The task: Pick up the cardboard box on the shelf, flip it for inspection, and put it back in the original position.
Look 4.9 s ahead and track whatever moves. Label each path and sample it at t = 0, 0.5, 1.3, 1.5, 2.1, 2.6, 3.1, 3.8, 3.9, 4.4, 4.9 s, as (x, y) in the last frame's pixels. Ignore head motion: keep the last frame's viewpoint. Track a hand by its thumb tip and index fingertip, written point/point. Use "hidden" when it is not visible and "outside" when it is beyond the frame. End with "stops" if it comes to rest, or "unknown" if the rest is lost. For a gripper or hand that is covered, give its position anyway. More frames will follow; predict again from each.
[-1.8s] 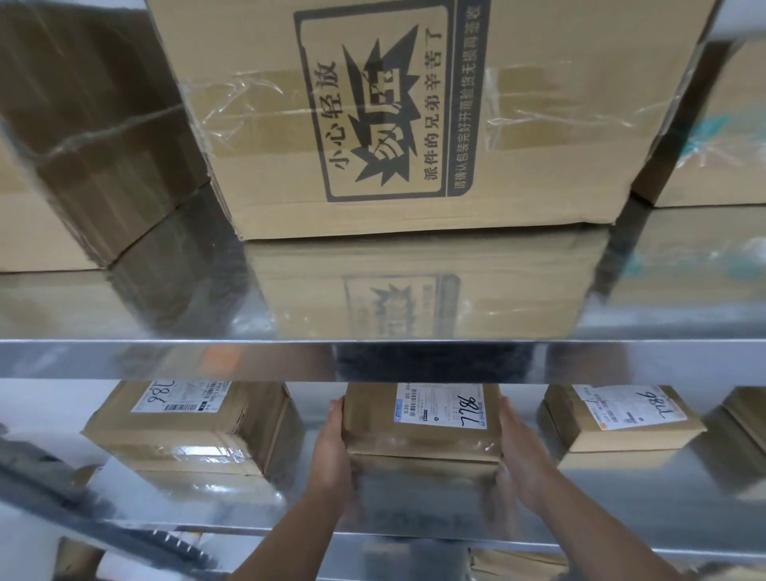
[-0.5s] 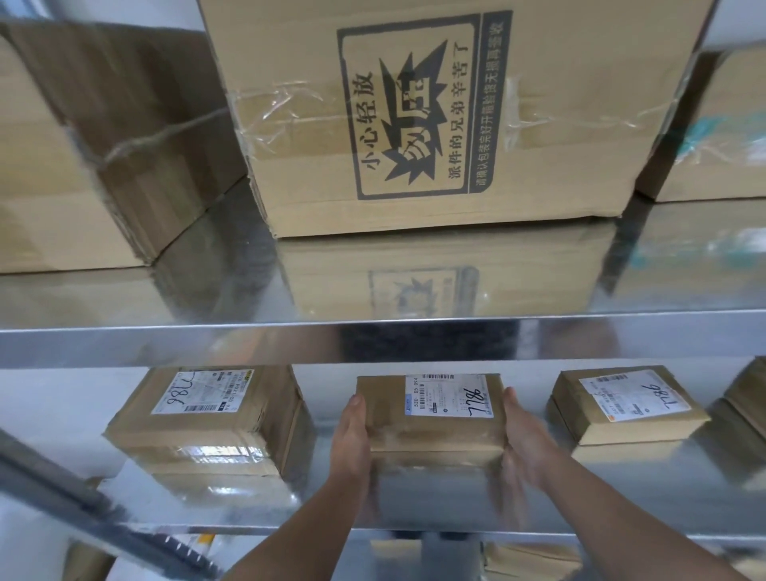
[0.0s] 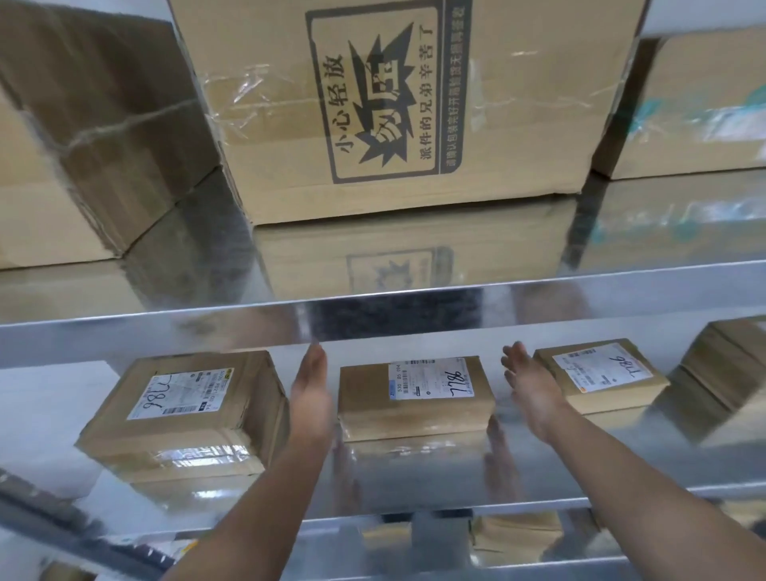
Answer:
small cardboard box with orange-marked label: (601, 375) (601, 375) (639, 391) (642, 399) (650, 399) (668, 396) (666, 389) (649, 370) (648, 370) (646, 383) (646, 384)
left hand: (318, 350)/(317, 341) (502, 348)/(495, 337) (599, 377)/(631, 396) (601, 387)/(639, 407) (607, 385)/(653, 399) (625, 385)/(671, 398) (600, 371)/(631, 381) (575, 363)/(604, 360) (572, 366)/(598, 361) (567, 374)/(595, 373) (564, 375)/(591, 375)
right hand: (513, 343)/(501, 350) (645, 321)/(629, 324) (691, 374)/(682, 392) (688, 375)/(666, 391) (692, 379)/(671, 395) (708, 374)/(691, 389) (728, 355)/(703, 384) (723, 337)/(681, 345) (721, 339)/(683, 347) (713, 354)/(698, 366) (716, 350)/(698, 363)

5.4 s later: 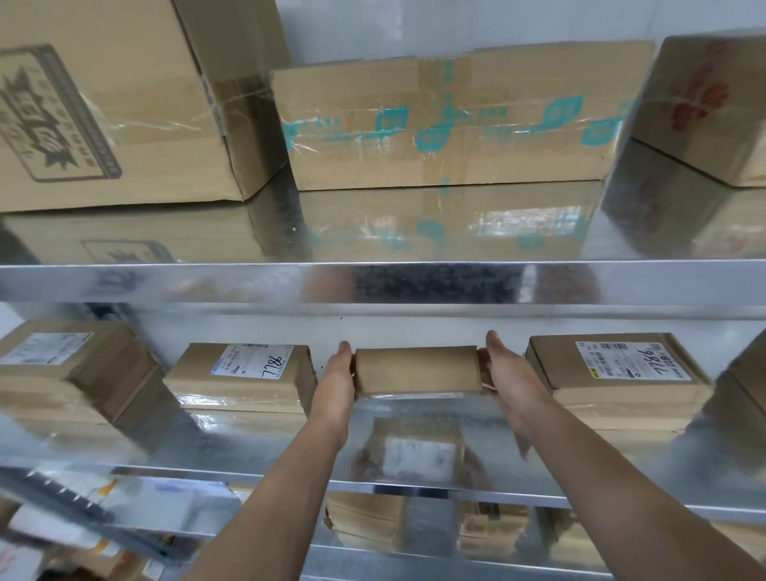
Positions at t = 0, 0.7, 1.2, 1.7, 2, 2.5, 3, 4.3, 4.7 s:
small cardboard box with orange-marked label: (419, 371) (420, 370) (417, 380) (418, 381) (417, 378) (417, 383) stops
left hand: (346, 340)/(365, 354) (349, 342)/(372, 354) (347, 350)/(371, 368) (342, 354)/(369, 357) (347, 359)/(361, 349) (387, 367)/(406, 367) (388, 359)/(401, 353) (392, 367)/(396, 361) (392, 380)/(397, 361)
right hand: (491, 329)/(469, 351) (492, 339)/(465, 348) (489, 353)/(461, 363) (463, 378)/(461, 380) (466, 390)/(472, 363) (451, 378)/(434, 385) (442, 388)/(424, 395) (440, 370)/(421, 362) (438, 383)/(430, 360)

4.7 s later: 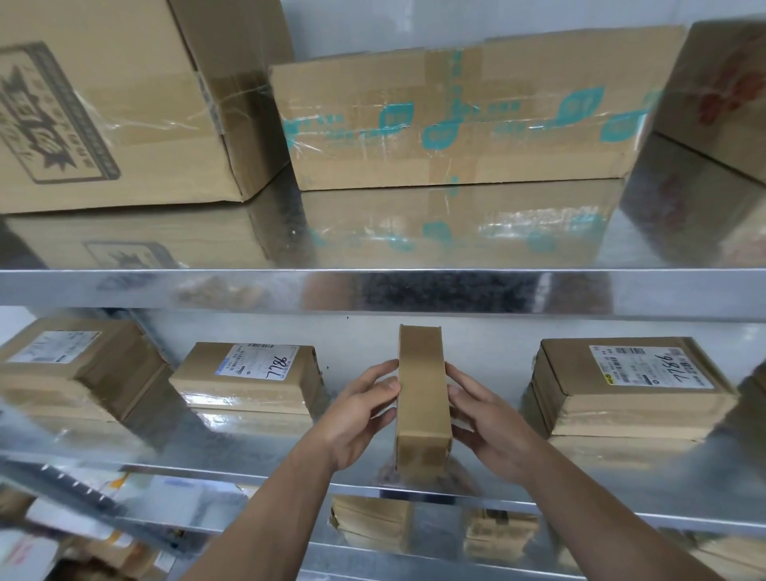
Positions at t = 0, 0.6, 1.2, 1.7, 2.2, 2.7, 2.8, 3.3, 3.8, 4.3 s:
small cardboard box with orange-marked label: (424, 392) (424, 399) (415, 407) (420, 387) (420, 394) (429, 382) (429, 381) (425, 371) (422, 376) (417, 389)
left hand: (397, 385)/(403, 364) (400, 402)/(404, 376) (380, 366)/(396, 374) (394, 360)/(399, 341) (395, 373)/(401, 352) (380, 383)/(390, 371) (380, 385)/(385, 376) (376, 376)/(380, 373) (369, 363)/(372, 361) (360, 374)/(370, 373)
right hand: (445, 388)/(436, 364) (446, 401)/(436, 373) (447, 379)/(429, 369) (452, 366)/(439, 363) (449, 371)/(435, 372) (467, 364)/(457, 355) (471, 364)/(460, 351) (489, 364)/(476, 341) (488, 357)/(465, 360) (475, 374)/(455, 382)

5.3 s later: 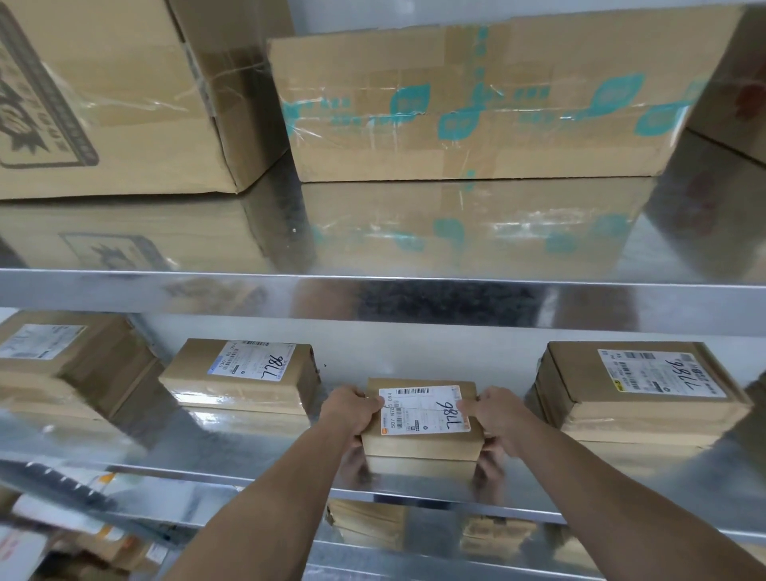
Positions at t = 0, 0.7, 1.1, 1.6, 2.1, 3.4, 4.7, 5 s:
left hand: (381, 399)/(370, 405) (380, 395)/(369, 404) (363, 371)/(367, 380) (376, 381)/(372, 389) (379, 379)/(373, 388) (366, 381)/(357, 390) (388, 414)/(384, 404) (390, 415)/(387, 408)
right hand: (458, 407)/(466, 411) (458, 406)/(465, 412) (468, 369)/(463, 390) (450, 384)/(473, 400) (448, 382)/(468, 395) (452, 380)/(465, 398) (452, 414)/(473, 406) (449, 415)/(471, 407)

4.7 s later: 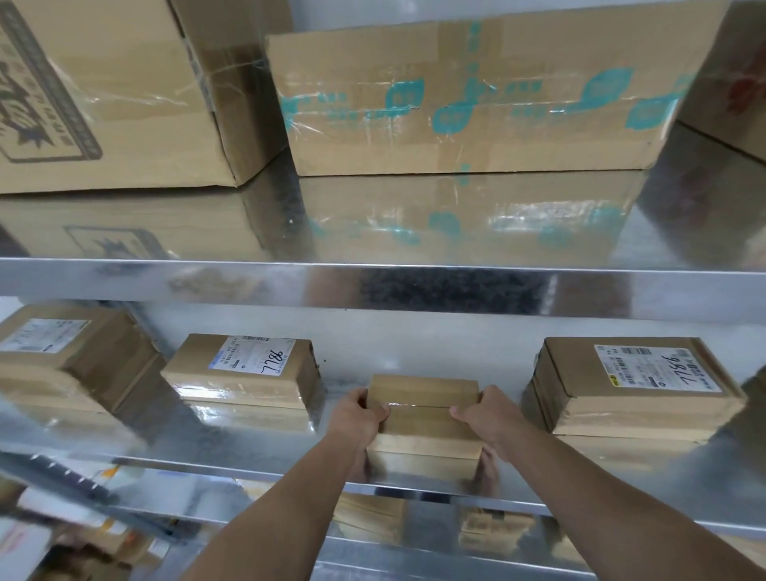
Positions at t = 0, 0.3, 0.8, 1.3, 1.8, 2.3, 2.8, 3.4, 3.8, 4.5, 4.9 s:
small cardboard box with orange-marked label: (424, 416) (425, 414) (420, 399) (429, 398) (437, 399) (435, 398) (434, 400) (423, 393) (416, 394) (425, 408) (423, 407)
left hand: (387, 408)/(383, 398) (388, 409)/(386, 402) (370, 375)/(373, 366) (418, 360)/(407, 345) (426, 365)/(427, 368) (423, 366)/(423, 366) (422, 370)/(423, 369) (405, 351)/(415, 368) (402, 365)/(405, 370) (421, 400)/(412, 392) (418, 401)/(415, 392)
right hand: (450, 409)/(471, 401) (447, 410)/(469, 401) (459, 408)/(454, 383) (457, 418)/(440, 393) (434, 369)/(437, 374) (430, 369)/(434, 371) (431, 369)/(434, 371) (446, 345)/(430, 364) (433, 360)/(424, 372) (420, 400)/(426, 399) (420, 404)/(416, 401)

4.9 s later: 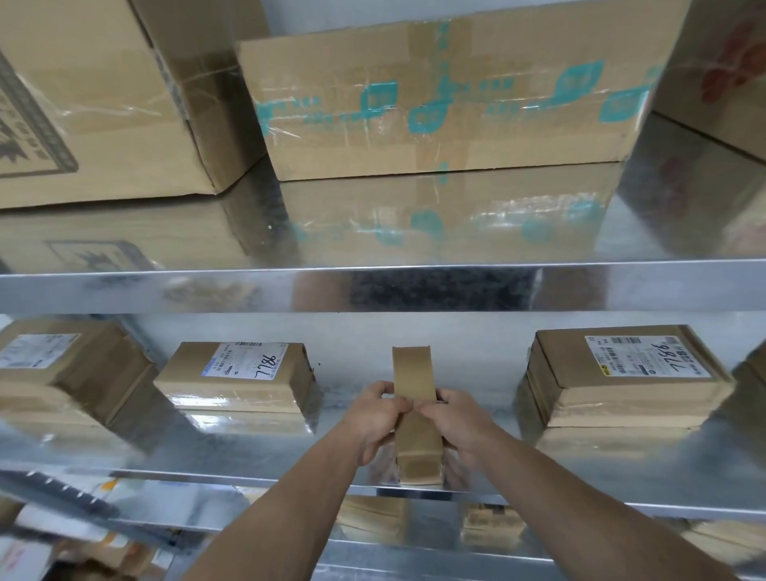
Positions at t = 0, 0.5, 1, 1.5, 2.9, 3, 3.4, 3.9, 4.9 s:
small cardboard box with orange-marked label: (416, 406) (416, 400) (416, 394) (407, 400) (414, 392) (409, 395) (405, 393) stops
cardboard box with yellow-marked label: (630, 375) (630, 375) (630, 375) (630, 375) (630, 375) (630, 375) (630, 375) (630, 375) (649, 377)
left hand: (411, 401)/(409, 391) (408, 400)/(404, 381) (384, 350)/(391, 362) (403, 359)/(393, 366) (367, 378)/(377, 385) (365, 374)/(378, 384) (363, 366)/(357, 365) (444, 337)/(437, 326) (559, 351)/(582, 365)
right hand: (414, 403)/(410, 401) (417, 399)/(416, 390) (438, 340)/(421, 363) (407, 364)/(414, 372) (468, 381)/(449, 397) (458, 387)/(440, 399) (451, 387)/(438, 392) (532, 341)/(523, 352) (723, 350)/(694, 375)

